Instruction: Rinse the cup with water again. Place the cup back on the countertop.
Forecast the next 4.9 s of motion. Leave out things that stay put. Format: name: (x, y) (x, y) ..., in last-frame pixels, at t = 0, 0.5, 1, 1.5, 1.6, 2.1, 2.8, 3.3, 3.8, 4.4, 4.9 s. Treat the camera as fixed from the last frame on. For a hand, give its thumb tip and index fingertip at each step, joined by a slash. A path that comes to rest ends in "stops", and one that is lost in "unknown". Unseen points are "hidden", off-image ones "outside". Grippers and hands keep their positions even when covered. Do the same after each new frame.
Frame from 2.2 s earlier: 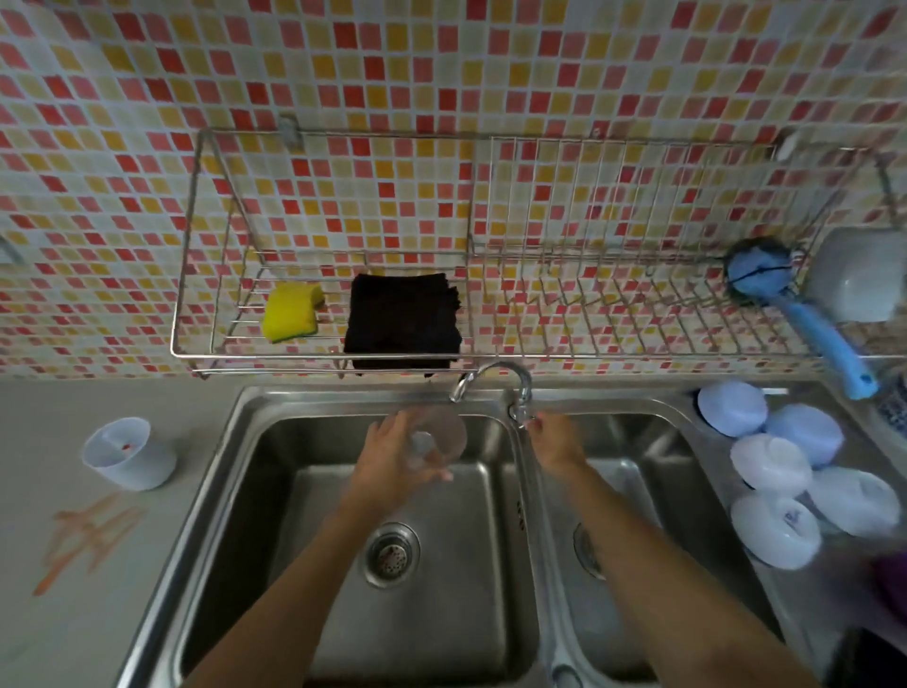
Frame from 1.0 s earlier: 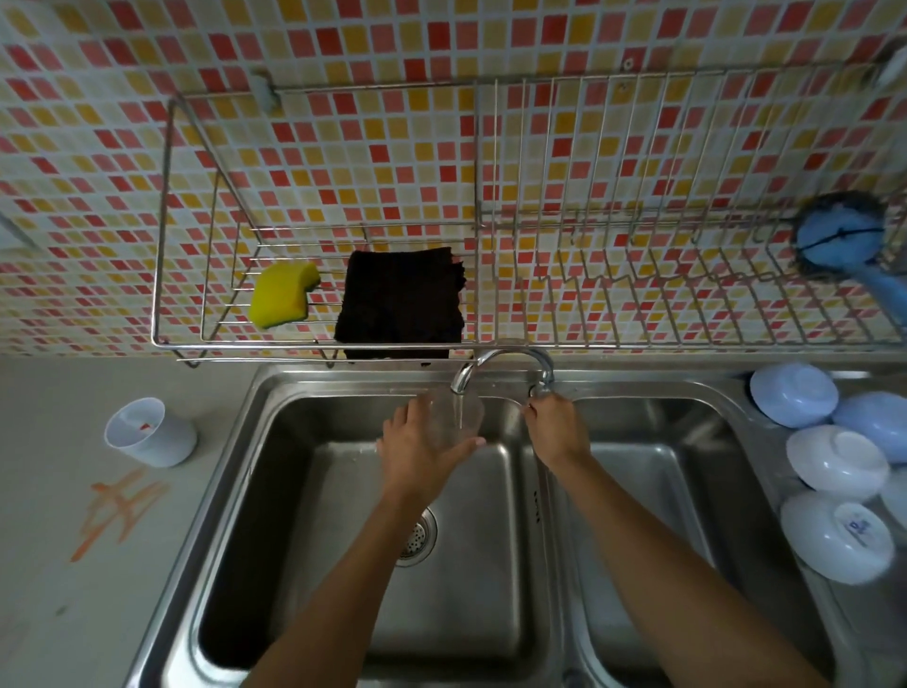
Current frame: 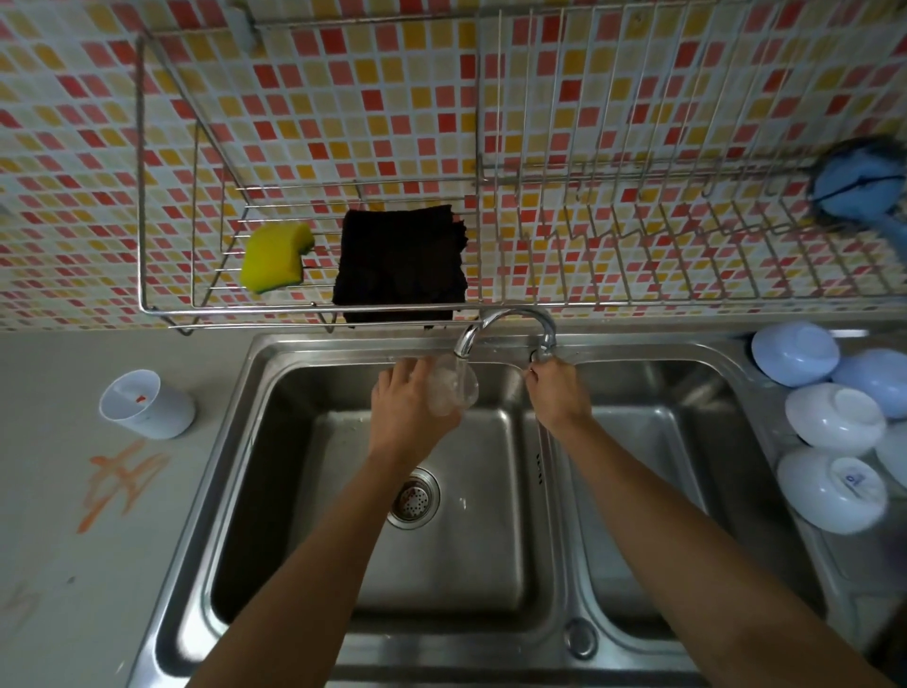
clear plastic cup: (451, 386) (463, 421) (470, 387) (463, 385) (463, 386) (456, 416) (414, 459) (389, 465) (319, 511) outside outside
left hand: (463, 414)/(433, 356) (491, 440)/(464, 394) (488, 419)/(461, 362) (485, 390)/(452, 374) (486, 403)/(455, 373) (471, 437)/(451, 401) (414, 484)/(432, 434) (397, 487)/(419, 444) (355, 522)/(307, 472) (32, 584)/outside outside
right hand: (529, 369)/(532, 377) (543, 364)/(540, 371) (551, 404)/(561, 383) (548, 487)/(551, 444) (548, 489)/(552, 445) (547, 494)/(550, 446) (547, 490)/(549, 444) (546, 485)/(551, 444) (548, 493)/(544, 458) (169, 536)/(192, 499) (143, 546)/(175, 511)

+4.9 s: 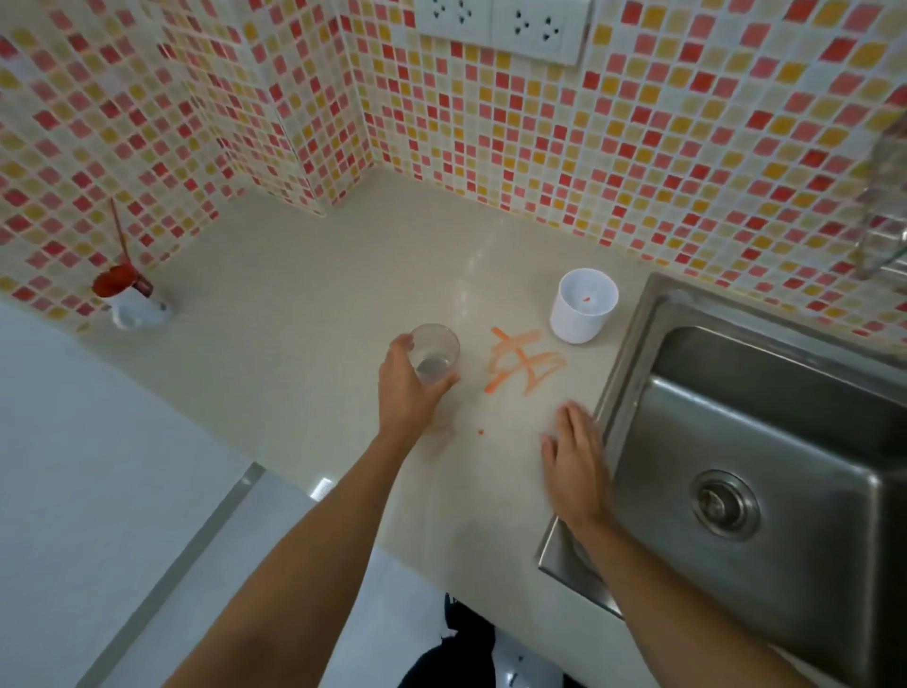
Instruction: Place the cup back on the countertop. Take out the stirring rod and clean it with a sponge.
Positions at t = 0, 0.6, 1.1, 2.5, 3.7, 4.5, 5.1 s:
white stirring rod: (585, 296) (585, 296) (584, 302) (857, 331) outside outside outside
left hand: (460, 375)/(410, 339) (453, 330)/(440, 295) (591, 276)/(599, 263) (835, 309)/(852, 302) outside outside outside
right hand: (550, 436)/(565, 415) (581, 375)/(603, 359) (553, 310)/(598, 281) outside outside outside outside

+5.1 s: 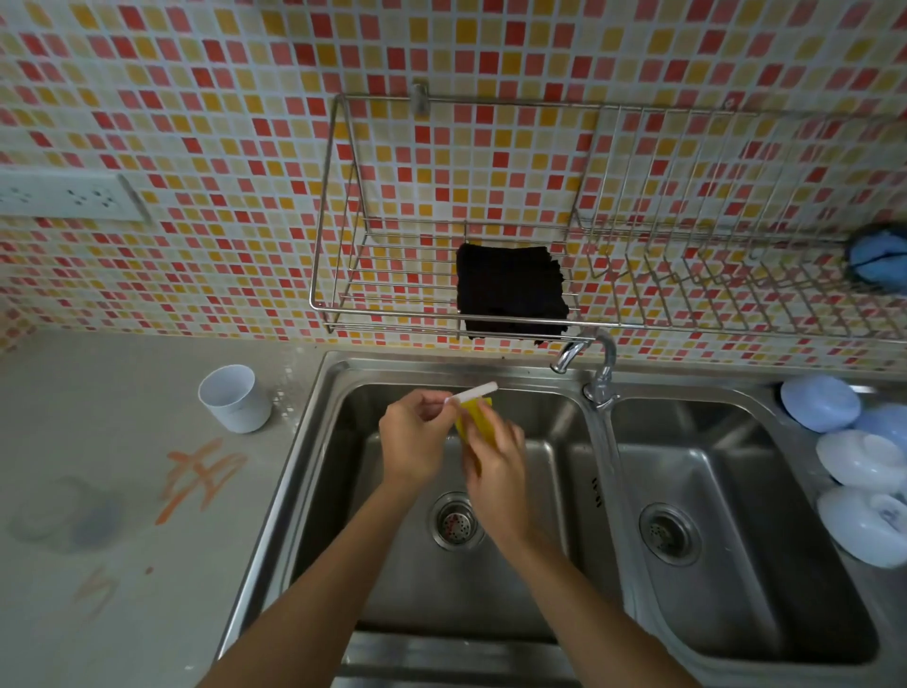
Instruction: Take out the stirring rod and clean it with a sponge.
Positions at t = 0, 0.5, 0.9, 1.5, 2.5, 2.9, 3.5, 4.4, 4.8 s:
yellow sponge: (476, 417) (494, 387) (499, 395) (494, 383) (487, 399) (491, 401) (478, 393) (488, 395) (504, 388)
right hand: (470, 444)/(464, 405) (489, 413)/(486, 376) (486, 418)/(489, 381) (490, 416)/(488, 375) (484, 415)/(481, 393) (493, 418)/(485, 390) (474, 420)/(477, 386) (484, 426)/(487, 388) (497, 419)/(501, 381)

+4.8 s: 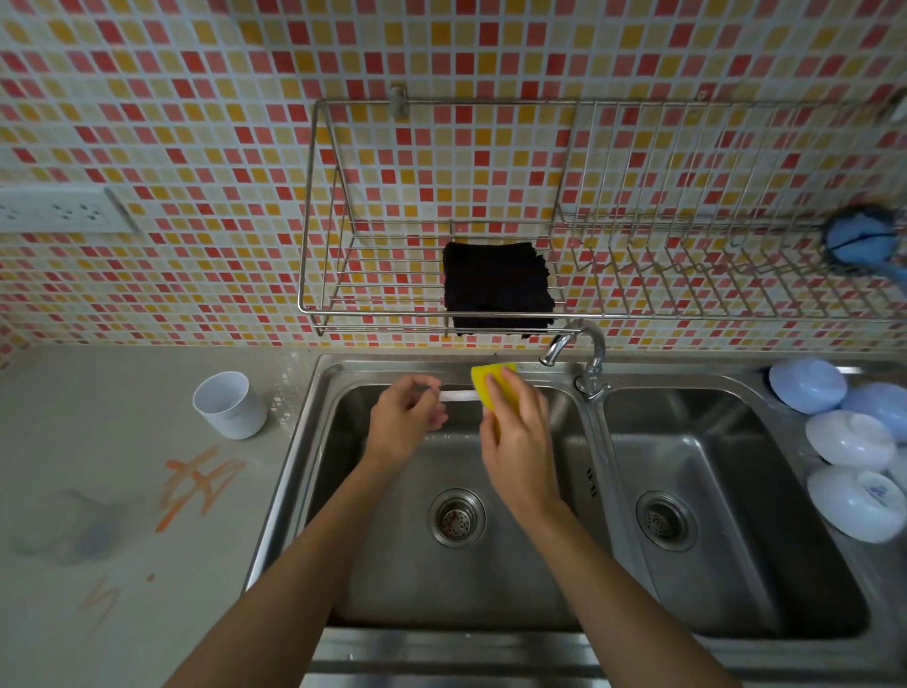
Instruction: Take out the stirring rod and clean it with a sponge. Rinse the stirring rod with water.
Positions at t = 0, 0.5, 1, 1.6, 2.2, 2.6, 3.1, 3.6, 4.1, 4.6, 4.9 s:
white stirring rod: (458, 396) (451, 395) (454, 400) (459, 407) (456, 400) (445, 402) (390, 385) (376, 377) (497, 376) (538, 375) (557, 374)
yellow sponge: (495, 383) (475, 387) (472, 404) (510, 404) (500, 421) (493, 429) (399, 258) (382, 277) (403, 277) stops
left hand: (432, 388)/(437, 387) (444, 384)/(455, 402) (439, 384)/(446, 419) (434, 393)/(438, 422) (432, 396)/(432, 405) (418, 408)/(421, 410) (372, 388)/(374, 388) (365, 386)/(357, 379) (482, 380)/(476, 379) (529, 387)/(523, 374) (546, 384)/(541, 371)
right hand: (489, 413)/(491, 376) (473, 417)/(472, 380) (472, 434)/(469, 398) (500, 428)/(504, 395) (498, 436)/(506, 395) (498, 442)/(485, 414) (391, 276)/(404, 262) (383, 261)/(386, 280) (612, 381)/(612, 380) (597, 382)/(593, 394) (587, 385)/(586, 389)

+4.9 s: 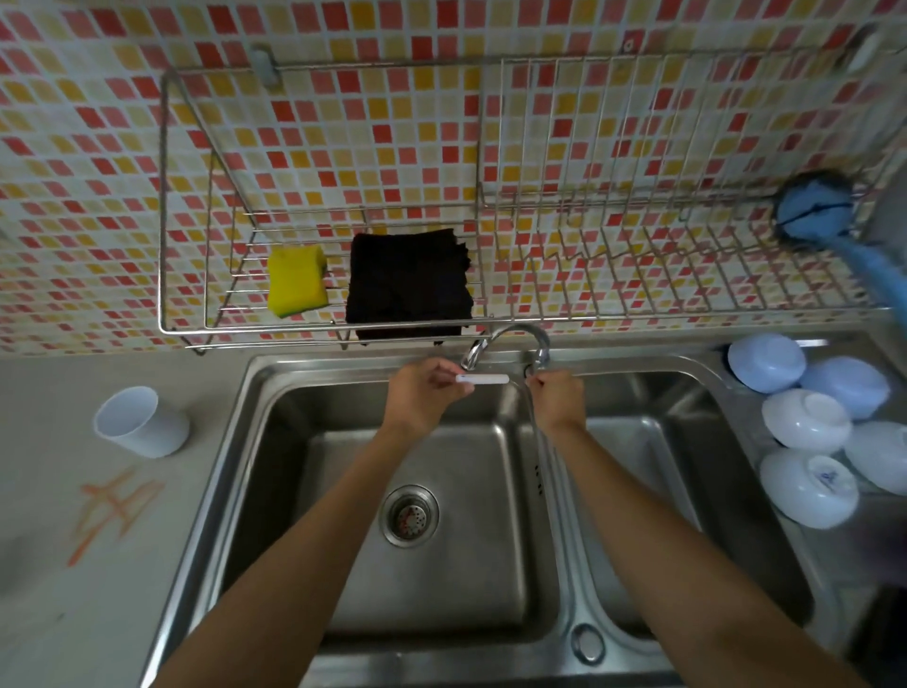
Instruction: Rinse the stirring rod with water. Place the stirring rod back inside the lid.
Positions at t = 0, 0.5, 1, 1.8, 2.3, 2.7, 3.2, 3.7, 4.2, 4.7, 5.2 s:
white stirring rod: (482, 379) (476, 380) (460, 389) (447, 387) (406, 436) (407, 524) (344, 537) (275, 551) (21, 413) (103, 421) (125, 420)
left hand: (471, 390)/(464, 377) (462, 387)/(456, 377) (443, 375)/(435, 384) (422, 389)/(428, 386) (405, 435)/(399, 430) (405, 530)/(411, 523) (380, 591)/(379, 578) (266, 545)/(272, 545) (21, 412)/(32, 411) (87, 405)/(100, 403) (119, 401)/(135, 392)
right hand: (530, 379)/(531, 383) (530, 380)/(529, 383) (526, 382)/(530, 383) (546, 377)/(541, 382) (494, 463)/(508, 418) (458, 554)/(478, 505) (449, 590)/(472, 538) (346, 564)/(370, 515) (124, 463)/(178, 401) (87, 446)/(142, 391) (90, 445)/(137, 392)

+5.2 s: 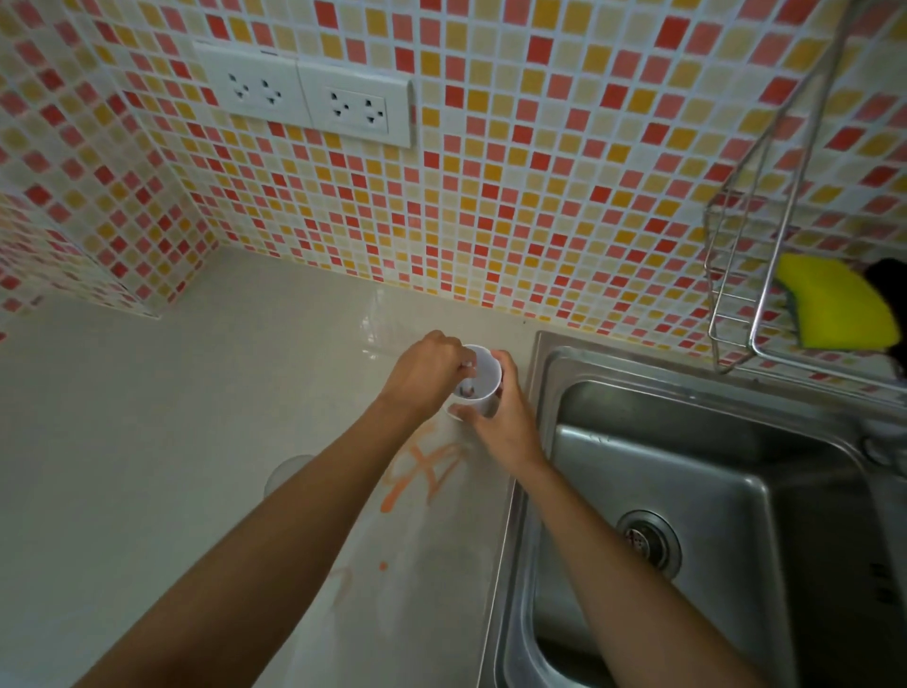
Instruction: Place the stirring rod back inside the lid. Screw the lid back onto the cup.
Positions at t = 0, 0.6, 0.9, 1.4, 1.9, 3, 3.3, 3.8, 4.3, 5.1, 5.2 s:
clear plastic cup: (292, 482) (292, 482) (292, 482) (292, 482) (292, 482) (305, 500) (302, 502) (307, 501) (312, 508) (327, 513) (327, 514)
white cup-shaped lid: (478, 380) (478, 377) (476, 378) (472, 380) (471, 401) (287, 485) (295, 491) (298, 480) (303, 486) (314, 477) (315, 477)
white stirring rod: (466, 382) (468, 380) (468, 377) (469, 378) (459, 362) hidden hidden hidden hidden hidden hidden
left hand: (469, 360)/(474, 351) (473, 362)/(470, 357) (469, 366)/(466, 357) (439, 360)/(446, 354) (393, 363)/(395, 362) (320, 537)/(288, 484) (315, 542)/(282, 477) (312, 525)/(288, 466) (313, 533)/(290, 468) (301, 529)/(277, 474) (302, 528)/(279, 475)
right hand: (444, 402)/(482, 353) (448, 397)/(483, 358) (445, 400)/(481, 361) (445, 406)/(485, 359) (452, 424)/(494, 378) (263, 519)/(269, 431) (277, 530)/(267, 449) (276, 529)/(290, 443) (293, 475)/(300, 445) (320, 530)/(326, 459) (318, 530)/(328, 457)

